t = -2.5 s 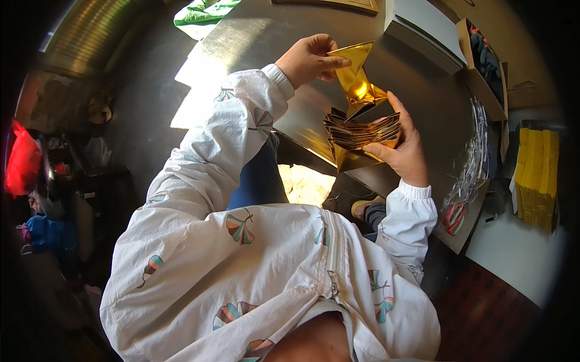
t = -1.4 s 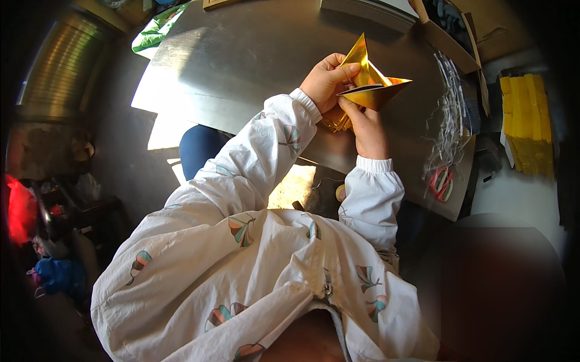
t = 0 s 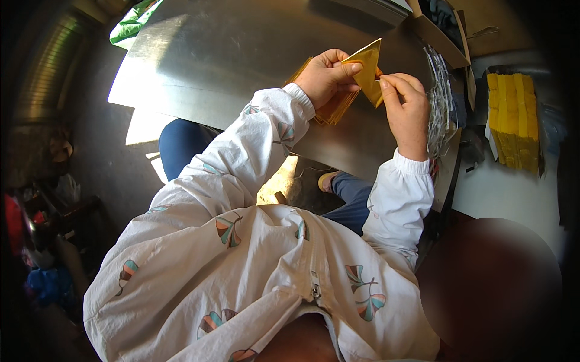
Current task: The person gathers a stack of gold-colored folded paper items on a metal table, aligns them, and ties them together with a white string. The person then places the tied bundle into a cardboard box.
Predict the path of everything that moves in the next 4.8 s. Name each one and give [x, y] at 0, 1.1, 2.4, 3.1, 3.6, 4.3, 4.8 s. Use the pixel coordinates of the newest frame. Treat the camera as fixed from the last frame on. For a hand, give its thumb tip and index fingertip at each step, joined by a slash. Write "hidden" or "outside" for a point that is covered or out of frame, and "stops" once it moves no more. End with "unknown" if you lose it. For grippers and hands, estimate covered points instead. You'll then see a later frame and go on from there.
stack of folded gold papers: [328, 101] [328, 101] [328, 101] [314, 96] [328, 106] [340, 103] [335, 112]
single folded gold paper: [367, 72] [363, 70] [356, 71] [359, 77] [354, 81] [365, 85] [346, 88]
left hand: [356, 64]/[351, 63] [360, 70]/[355, 60] [316, 37]/[304, 12] [313, 95]/[295, 81] [304, 105]/[298, 75] [311, 105]/[309, 74] [302, 119]/[303, 88]
right hand: [386, 82]/[387, 78] [372, 80]/[374, 76] [352, 82]/[353, 76] [355, 88]/[355, 82] [358, 95]/[362, 98] [363, 98]/[363, 96] [355, 113]/[345, 108]

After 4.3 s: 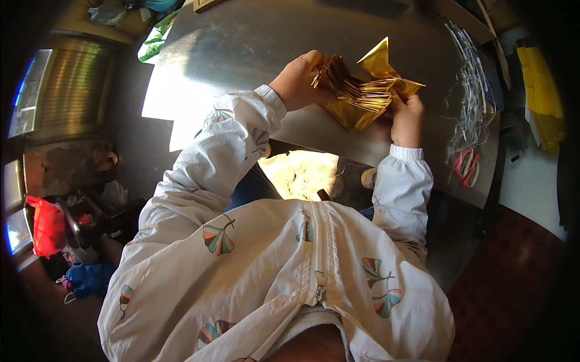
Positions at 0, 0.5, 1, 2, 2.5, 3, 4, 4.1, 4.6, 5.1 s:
stack of folded gold papers: [355, 94] [351, 104] [340, 115] [345, 111] [346, 109] [345, 109] [343, 95] [343, 94] [346, 78] [349, 67]
single folded gold paper: [388, 71] [368, 78] [349, 89] [352, 88] [344, 81] [340, 80] hidden hidden hidden hidden
left hand: [333, 99]/[327, 68] [326, 115]/[321, 83] [324, 119]/[315, 88] [326, 121]/[322, 88] [329, 117]/[324, 85] [327, 115]/[322, 84] [343, 104]/[334, 69] [347, 90]/[329, 62] [339, 63]/[321, 46] [343, 62]/[330, 44]
right hand: [387, 86]/[388, 85] [381, 103]/[370, 99] [369, 122]/[360, 103] [365, 100]/[376, 81] [374, 100]/[379, 89] [393, 118]/[382, 74] [353, 93]/[390, 75] [358, 81]/[369, 77] [361, 68]/[372, 62] [362, 63]/[370, 59]

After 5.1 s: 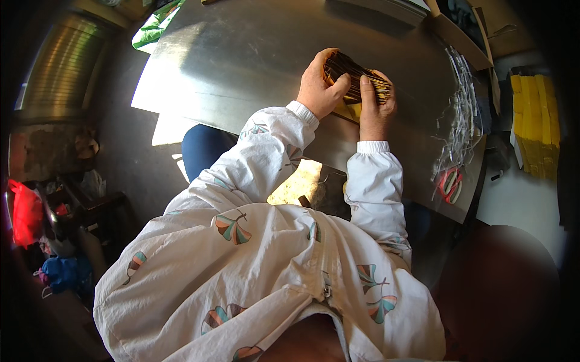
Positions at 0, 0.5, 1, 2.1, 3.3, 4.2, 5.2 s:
left hand: [346, 75]/[335, 55] [352, 73]/[342, 51] [352, 65]/[339, 56] [352, 60]/[342, 55] [350, 61]/[341, 59] [356, 63]/[345, 59] [350, 57]/[341, 61]
right hand: [365, 79]/[372, 76] [375, 73]/[382, 68] [372, 68]/[378, 71] [372, 66]/[375, 70] [365, 72]/[388, 62] [403, 32]/[386, 25] [358, 98]/[370, 73]

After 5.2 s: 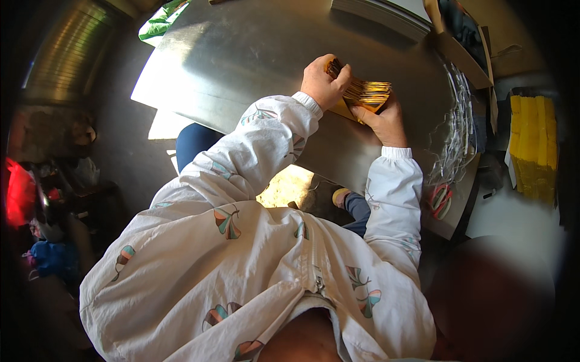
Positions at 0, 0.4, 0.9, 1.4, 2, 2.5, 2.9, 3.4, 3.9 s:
stack of folded gold papers: [359, 92] [358, 86] [351, 69] [350, 88] [352, 80] [351, 82] [351, 81] [351, 78] [355, 75]
left hand: [348, 68]/[339, 71] [361, 73]/[328, 30] [369, 64]/[364, 60] [346, 66]/[348, 70] [359, 70]/[354, 63] [344, 64]/[347, 56] [354, 67]/[352, 56] [354, 67]/[355, 65] [351, 63]/[356, 64]
right hand: [352, 109]/[367, 85] [361, 93]/[373, 83] [360, 80]/[363, 58] [343, 99]/[375, 70] [363, 88]/[381, 64] [366, 91]/[379, 64] [363, 94]/[383, 66] [363, 91]/[380, 64] [363, 86]/[376, 63]

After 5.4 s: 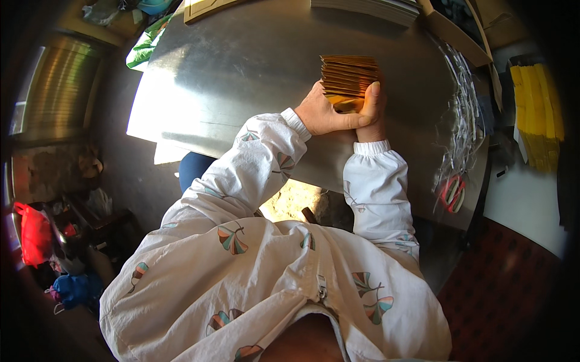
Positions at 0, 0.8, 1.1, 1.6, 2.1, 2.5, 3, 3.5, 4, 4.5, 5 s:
stack of folded gold papers: [349, 81] [332, 84] [336, 96] [349, 100] [353, 98] [350, 99] [343, 97] [386, 113] [390, 131] [372, 121] [374, 124]
left hand: [366, 116]/[367, 92] [344, 99]/[349, 84] [347, 117]/[353, 96] [362, 134]/[366, 107] [367, 136]/[370, 115] [369, 137]/[369, 117] [367, 130]/[369, 107] [365, 132]/[374, 102] [358, 138]/[376, 115] [344, 121]/[381, 77] [356, 139]/[357, 105]
right hand: [378, 84]/[361, 63] [367, 112]/[381, 77] [348, 121]/[380, 79] [390, 85]/[378, 69] [383, 78]/[373, 65] [363, 74]/[370, 55] [323, 92]/[351, 53] [375, 121]/[397, 94] [372, 134]/[397, 118] [374, 133]/[394, 118] [378, 139]/[395, 119]

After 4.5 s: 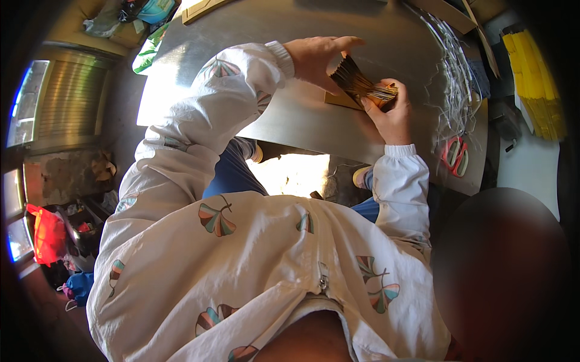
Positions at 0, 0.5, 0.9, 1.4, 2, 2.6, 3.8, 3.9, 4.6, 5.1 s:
stack of folded gold papers: [360, 87] [363, 90] [364, 90] [361, 88] [367, 75] [371, 66] [386, 76] [387, 75] [426, 73] [428, 73]
left hand: [333, 90]/[361, 45] [347, 106]/[345, 75] [350, 100]/[346, 71] [358, 99]/[345, 55] [361, 64]/[344, 54] [356, 45]/[347, 48] [403, 39]/[368, 39] [409, 37]/[370, 36] [436, 90]/[420, 75] [429, 85]/[418, 74]
right hand: [364, 99]/[381, 83] [368, 103]/[382, 83] [376, 83]/[386, 77] [378, 78]/[381, 82] [380, 67]/[383, 70] [383, 56]/[386, 61] [392, 83]/[398, 70] [397, 83]/[403, 70] [446, 91]/[435, 73] [447, 94]/[438, 75]

